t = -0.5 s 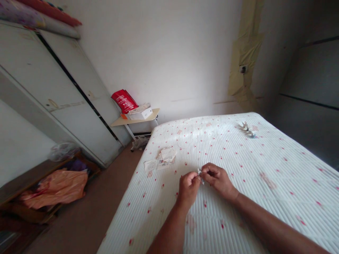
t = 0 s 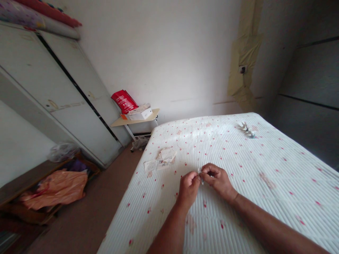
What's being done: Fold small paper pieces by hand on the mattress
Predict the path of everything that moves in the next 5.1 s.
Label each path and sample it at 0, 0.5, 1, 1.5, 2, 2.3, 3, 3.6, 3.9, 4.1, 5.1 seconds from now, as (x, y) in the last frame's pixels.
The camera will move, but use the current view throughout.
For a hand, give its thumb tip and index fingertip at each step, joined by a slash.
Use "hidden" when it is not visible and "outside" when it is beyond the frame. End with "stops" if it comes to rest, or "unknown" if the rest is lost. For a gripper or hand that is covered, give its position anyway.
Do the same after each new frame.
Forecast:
left hand: (200, 177)/(198, 184) (200, 177)/(198, 184) (196, 174)/(196, 180) (198, 176)/(197, 182) (198, 173)/(198, 179) (197, 174)/(195, 181) (199, 177)/(197, 182) (199, 179)/(197, 183) (198, 178)/(197, 177) (195, 175)/(193, 177) (194, 174)/(195, 180)
right hand: (202, 173)/(205, 177) (200, 174)/(203, 178) (200, 173)/(203, 172) (200, 174)/(203, 179) (199, 175)/(203, 182) (201, 172)/(203, 182) (200, 174)/(205, 183) (202, 178)/(203, 182) (203, 174)/(204, 179) (204, 173)/(204, 176) (209, 176)/(198, 172)

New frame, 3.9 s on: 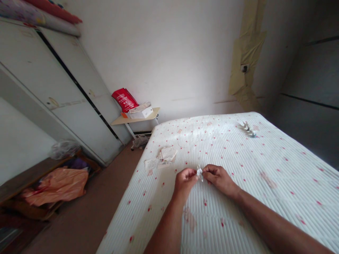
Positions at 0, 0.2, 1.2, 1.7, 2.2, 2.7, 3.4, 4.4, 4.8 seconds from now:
right hand: (203, 173)/(205, 178) (205, 172)/(204, 175) (209, 174)/(199, 170) (204, 177)/(198, 177) (205, 178)/(202, 181) (205, 176)/(202, 179) (205, 172)/(204, 177) stops

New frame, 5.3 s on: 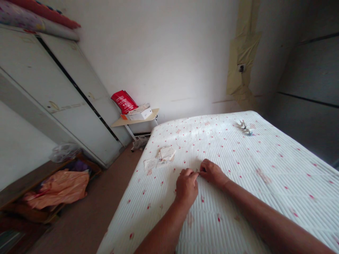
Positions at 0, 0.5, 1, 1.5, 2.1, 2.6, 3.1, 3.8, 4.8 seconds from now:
left hand: (194, 179)/(200, 174) (196, 180)/(200, 173) (196, 180)/(200, 174) (196, 181)/(200, 176) (196, 182)/(200, 176) (197, 175)/(196, 174) (194, 173)/(194, 173) (196, 176)/(197, 174) (197, 175)/(199, 173)
right hand: (202, 171)/(203, 174) (206, 169)/(204, 170) (205, 172)/(203, 173) (205, 172)/(203, 174) (204, 172)/(203, 173) (206, 172)/(204, 174) (206, 172)/(203, 173) (209, 175)/(201, 169) (205, 175)/(203, 175)

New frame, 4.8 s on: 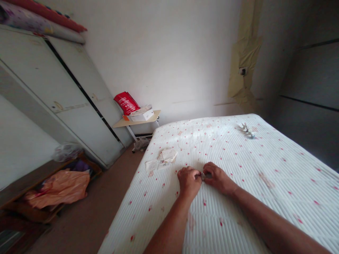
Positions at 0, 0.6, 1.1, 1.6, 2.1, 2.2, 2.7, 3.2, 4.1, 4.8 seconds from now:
right hand: (207, 178)/(205, 178) (214, 174)/(209, 172) (207, 174)/(205, 173) (208, 173)/(206, 176) (210, 174)/(209, 179) (209, 174)/(208, 178) (210, 173)/(209, 179) (208, 171)/(207, 175) (207, 172)/(206, 177) (206, 171)/(208, 178)

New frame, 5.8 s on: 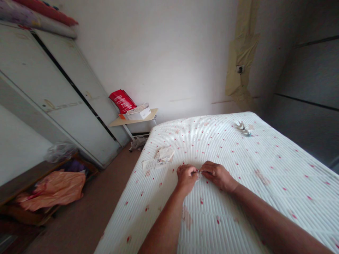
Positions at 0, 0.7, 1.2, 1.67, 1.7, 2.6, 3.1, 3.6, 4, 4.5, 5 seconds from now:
left hand: (196, 174)/(199, 175) (196, 174)/(198, 175) (198, 175)/(198, 175) (196, 173)/(197, 175) (196, 173)/(197, 175) (195, 173)/(196, 173) (195, 173)/(197, 173) (195, 174)/(198, 174) (194, 172)/(196, 173) (191, 172)/(194, 172) (190, 174)/(194, 170)

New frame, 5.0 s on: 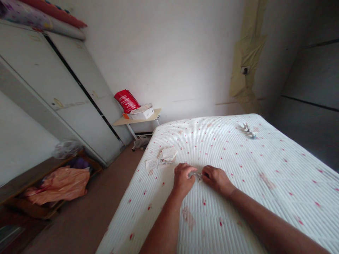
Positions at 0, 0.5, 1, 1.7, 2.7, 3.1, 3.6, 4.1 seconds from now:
left hand: (192, 175)/(196, 171) (194, 173)/(195, 175) (195, 175)/(197, 169) (197, 174)/(199, 173) (197, 174)/(199, 178) stops

